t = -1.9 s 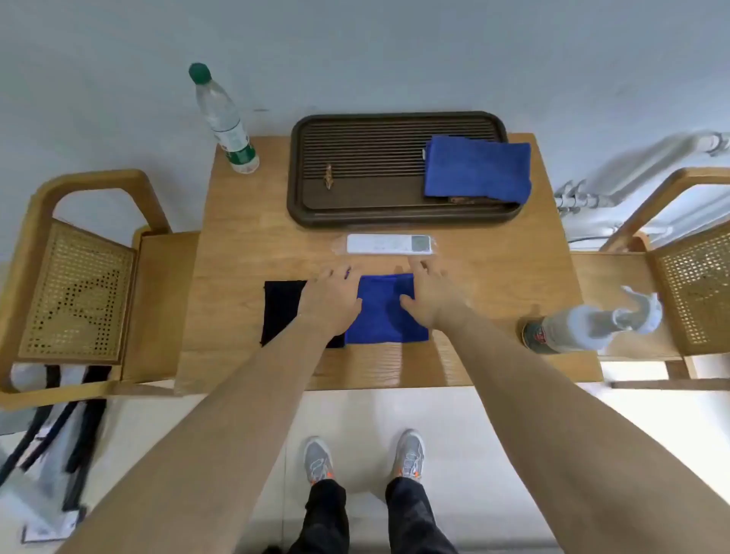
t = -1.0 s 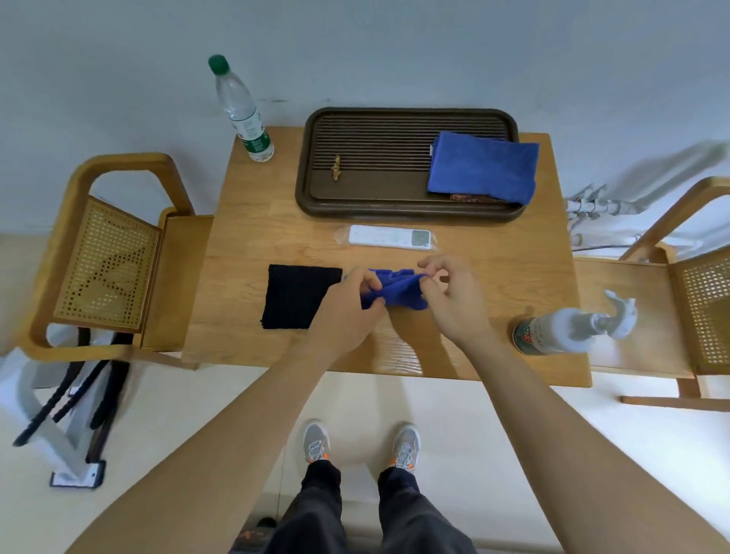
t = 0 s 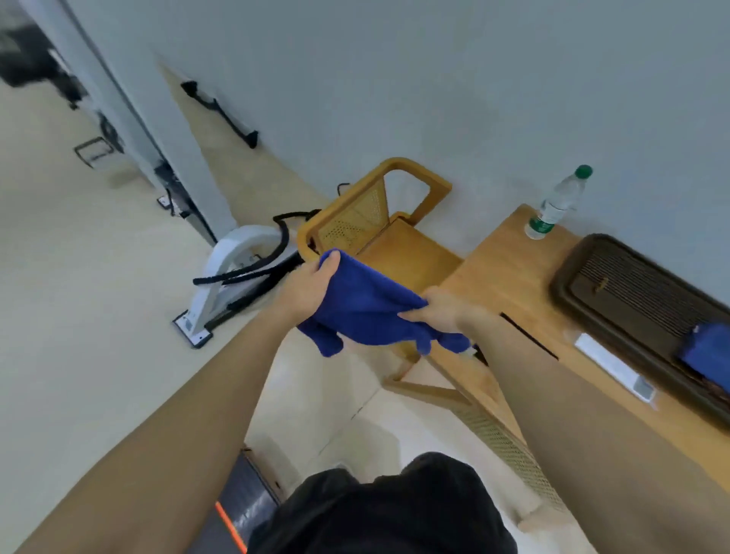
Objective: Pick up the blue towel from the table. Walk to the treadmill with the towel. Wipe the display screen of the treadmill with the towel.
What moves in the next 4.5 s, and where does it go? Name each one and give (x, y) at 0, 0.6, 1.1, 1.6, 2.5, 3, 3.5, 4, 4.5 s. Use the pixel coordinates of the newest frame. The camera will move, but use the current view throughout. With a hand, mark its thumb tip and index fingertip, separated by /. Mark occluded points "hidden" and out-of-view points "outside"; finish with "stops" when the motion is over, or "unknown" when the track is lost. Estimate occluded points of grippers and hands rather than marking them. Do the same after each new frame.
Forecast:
blue towel: (367, 306) (54, 306) outside outside hidden hidden hidden hidden hidden
left hand: (336, 250)/(338, 271) (24, 306)/(36, 321) outside outside unknown
right hand: (402, 314)/(421, 326) (58, 263)/(70, 259) outside outside unknown

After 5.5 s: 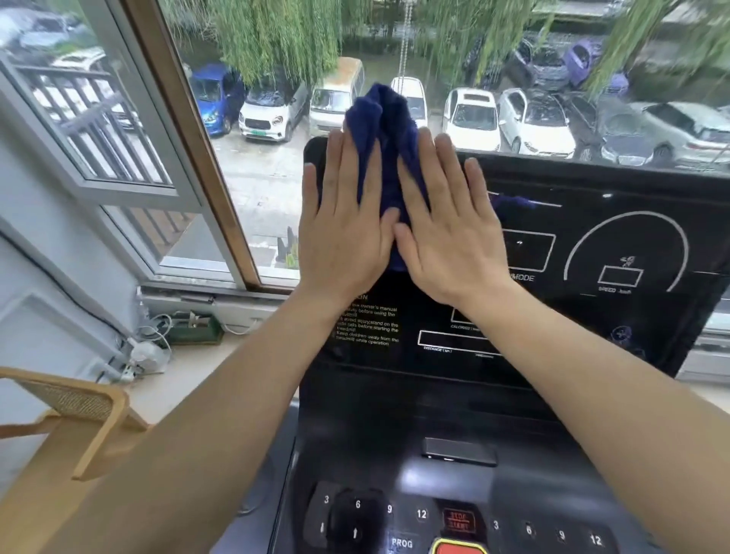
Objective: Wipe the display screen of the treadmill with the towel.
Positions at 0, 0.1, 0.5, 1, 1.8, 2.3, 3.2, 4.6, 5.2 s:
blue towel: (387, 166) (383, 208) (376, 239) (441, 318) (485, 225) (427, 346) (630, 380) (684, 230) (573, 199)
left hand: (386, 198)/(363, 137) (380, 246)/(358, 192) (379, 274)/(352, 221) (428, 346)/(408, 293) (471, 260)/(461, 206) (416, 375)/(412, 326) (582, 400)/(621, 361) (641, 258)/(677, 196) (558, 235)/(555, 165)
right hand: (404, 210)/(416, 145) (399, 253)/(409, 190) (396, 275)/(403, 214) (461, 347)/(473, 296) (496, 263)/(521, 203) (441, 373)/(449, 326) (583, 399)/(641, 382) (645, 261)/(723, 215) (567, 240)/(611, 180)

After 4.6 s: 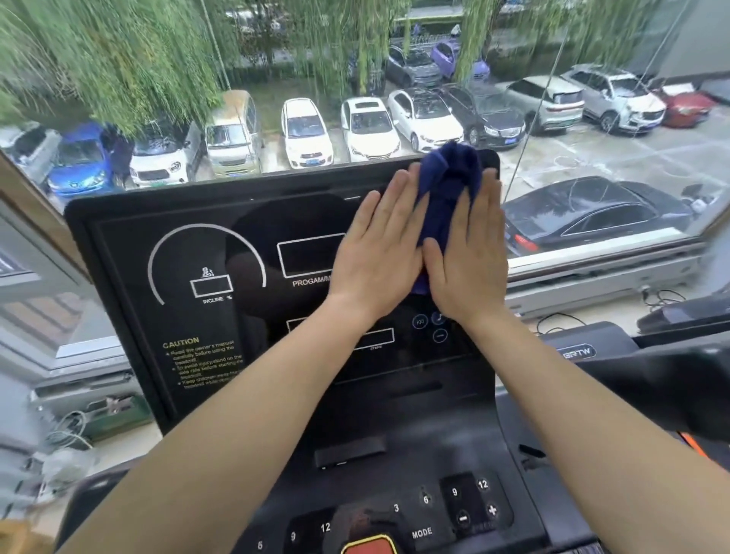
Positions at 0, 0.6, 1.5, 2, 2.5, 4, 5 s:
blue towel: (443, 203) (349, 200) (149, 276) (318, 329) (421, 203) (178, 397) (222, 461)
left hand: (420, 235)/(419, 179) (348, 234)/(318, 175) (167, 310)/(117, 265) (292, 348)/(271, 303) (405, 229)/(378, 169) (170, 431)/(137, 395) (209, 487)/(170, 440)
right hand: (430, 235)/(470, 183) (361, 235)/(377, 175) (161, 298)/(153, 234) (344, 343)/(348, 294) (418, 226)/(456, 176) (187, 415)/(171, 368) (266, 440)/(247, 422)

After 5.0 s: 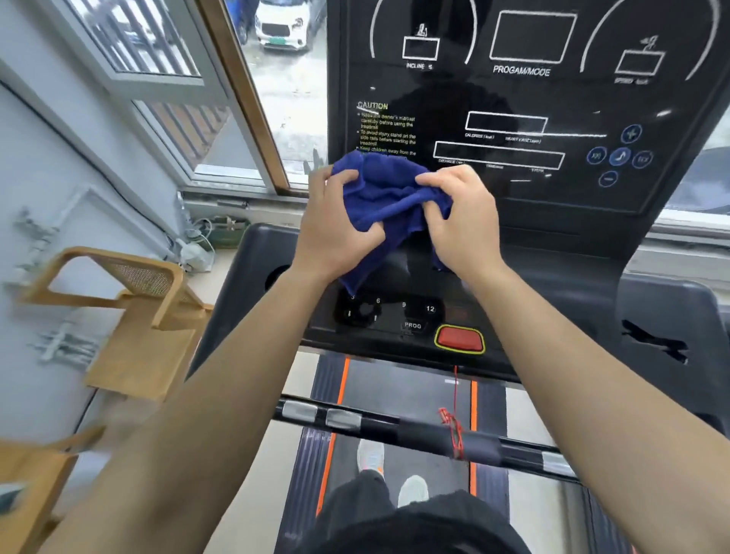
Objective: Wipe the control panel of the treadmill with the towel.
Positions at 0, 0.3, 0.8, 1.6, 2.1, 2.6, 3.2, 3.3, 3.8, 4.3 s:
blue towel: (390, 206) (388, 279) (388, 305) (401, 285) (368, 311) (374, 283) (477, 305) (525, 319) (515, 317) (530, 357)
left hand: (376, 221)/(354, 177) (367, 298)/(347, 285) (361, 308)/(359, 303) (388, 287)/(388, 280) (355, 301)/(357, 298) (364, 270)/(364, 267) (465, 302)/(461, 296) (510, 313)/(505, 305) (507, 308)/(503, 301) (517, 354)/(524, 342)
right hand: (431, 199)/(419, 181) (396, 315)/(396, 290) (396, 328)/(389, 309) (408, 298)/(418, 292) (376, 316)/(384, 311) (382, 286)/(391, 281) (490, 308)/(497, 298) (535, 326)/(545, 322) (522, 321)/(535, 316) (530, 365)/(536, 374)

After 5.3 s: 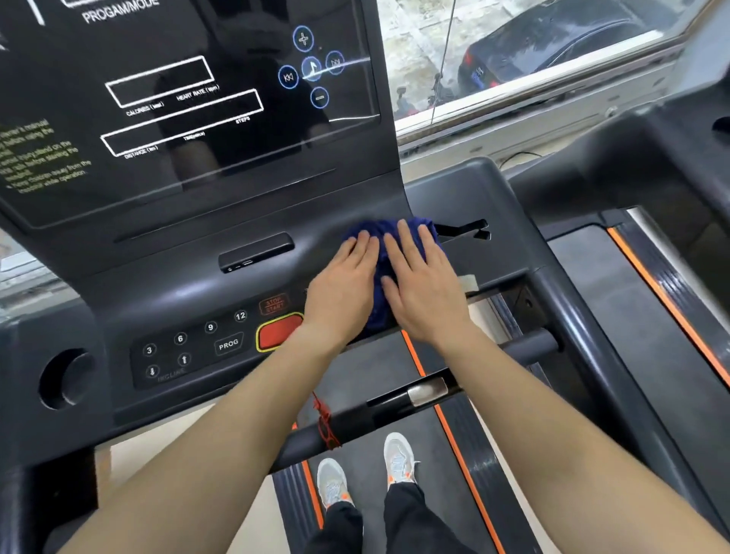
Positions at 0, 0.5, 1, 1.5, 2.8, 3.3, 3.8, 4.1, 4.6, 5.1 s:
blue towel: (383, 265) (435, 262) (359, 266) (192, 327) (196, 270) (293, 300) (362, 279) (288, 319) (168, 410) (152, 456)
left hand: (364, 277)/(368, 240) (411, 287)/(417, 254) (339, 292)/(343, 255) (164, 341)/(163, 314) (158, 278)/(162, 259) (283, 310)/(294, 289) (350, 284)/(352, 253) (275, 332)/(281, 304) (135, 425)/(134, 415) (111, 430)/(134, 425)
right hand: (387, 275)/(394, 238) (429, 277)/(438, 243) (356, 286)/(367, 251) (190, 353)/(181, 301) (228, 286)/(216, 241) (302, 337)/(328, 295) (368, 301)/(387, 261) (289, 350)/(310, 300) (213, 411)/(191, 386) (136, 378)/(140, 407)

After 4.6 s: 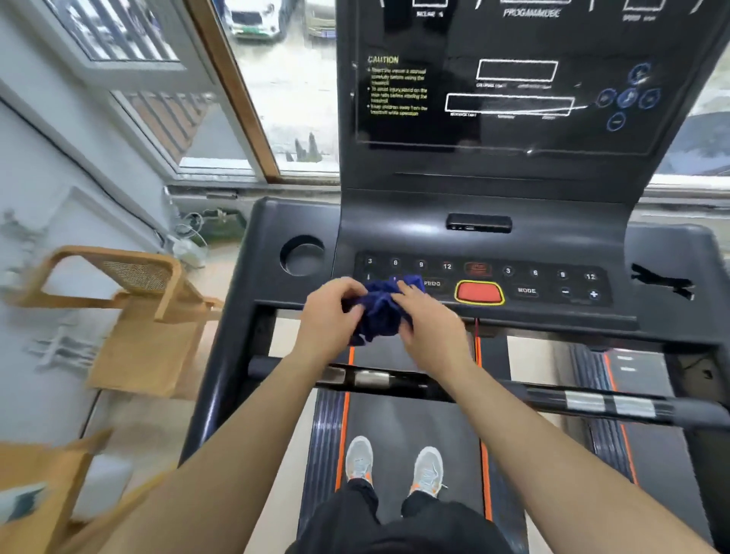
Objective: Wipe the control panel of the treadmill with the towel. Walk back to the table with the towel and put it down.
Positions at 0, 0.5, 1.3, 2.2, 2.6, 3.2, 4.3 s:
blue towel: (380, 308) (410, 327) (498, 383) outside outside hidden hidden
left hand: (358, 307)/(366, 299) (406, 294)/(397, 301) (425, 362)/(431, 356) outside unknown
right hand: (406, 327)/(395, 301) (420, 268)/(428, 288) (500, 303)/(525, 336) outside outside unknown

